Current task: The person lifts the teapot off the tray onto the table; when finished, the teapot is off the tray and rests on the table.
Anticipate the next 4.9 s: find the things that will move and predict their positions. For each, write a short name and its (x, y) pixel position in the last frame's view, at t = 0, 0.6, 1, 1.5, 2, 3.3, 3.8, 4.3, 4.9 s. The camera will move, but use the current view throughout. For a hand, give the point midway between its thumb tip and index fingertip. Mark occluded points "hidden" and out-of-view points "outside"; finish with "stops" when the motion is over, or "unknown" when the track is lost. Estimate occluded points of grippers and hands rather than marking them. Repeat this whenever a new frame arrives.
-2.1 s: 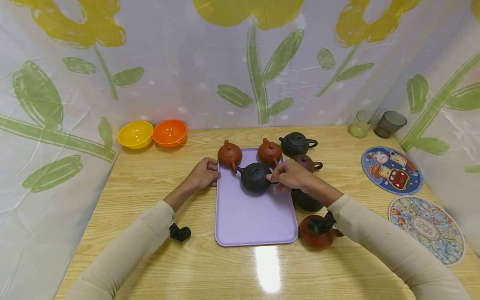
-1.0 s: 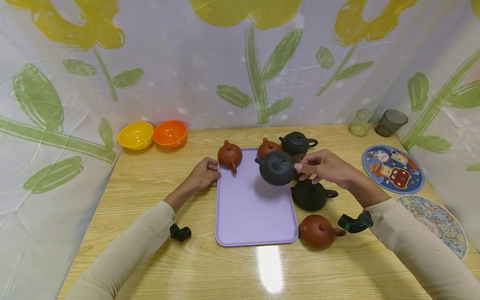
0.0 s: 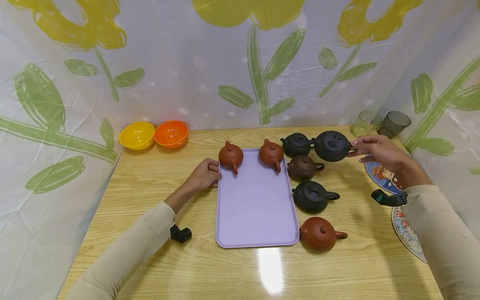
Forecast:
right hand: (341, 145) (345, 148) (345, 148) (343, 149) (344, 151) (284, 140) (241, 155) (230, 165) (227, 168)

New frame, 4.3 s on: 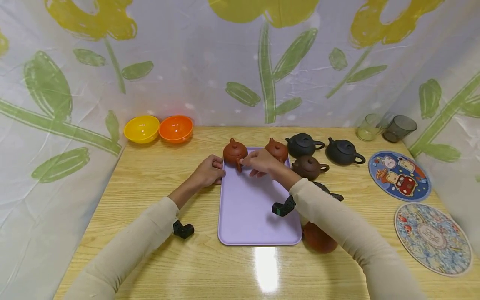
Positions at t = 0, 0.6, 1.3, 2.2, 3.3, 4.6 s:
small red clay teapot: (235, 153) (235, 153) (235, 156) (249, 161) (325, 165) (347, 174)
right hand: (235, 163) (231, 166) (235, 164) (257, 169) (334, 173) (352, 183)

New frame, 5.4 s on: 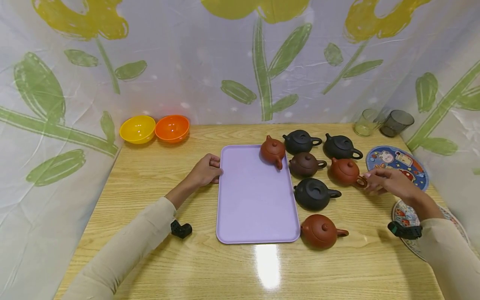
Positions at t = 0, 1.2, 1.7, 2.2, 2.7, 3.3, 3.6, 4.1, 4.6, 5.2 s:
small red clay teapot: (273, 151) (273, 151) (272, 151) (263, 153) (260, 155) (260, 154) (260, 155) (259, 155) (260, 155) (273, 160)
right hand: (356, 175) (283, 146) (273, 142) (263, 144) (262, 150) (263, 162) (263, 164) (263, 162) (266, 161) (281, 163)

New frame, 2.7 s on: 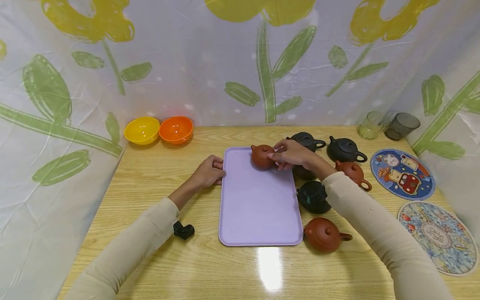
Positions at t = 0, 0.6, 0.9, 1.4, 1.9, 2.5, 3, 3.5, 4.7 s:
small red clay teapot: (263, 157) (263, 156) (263, 157) (262, 157) (262, 157) (276, 162) (312, 168) (346, 181) (363, 207)
right hand: (266, 151) (266, 164) (266, 166) (266, 164) (269, 163) (284, 165) (323, 173) (358, 191) (375, 215)

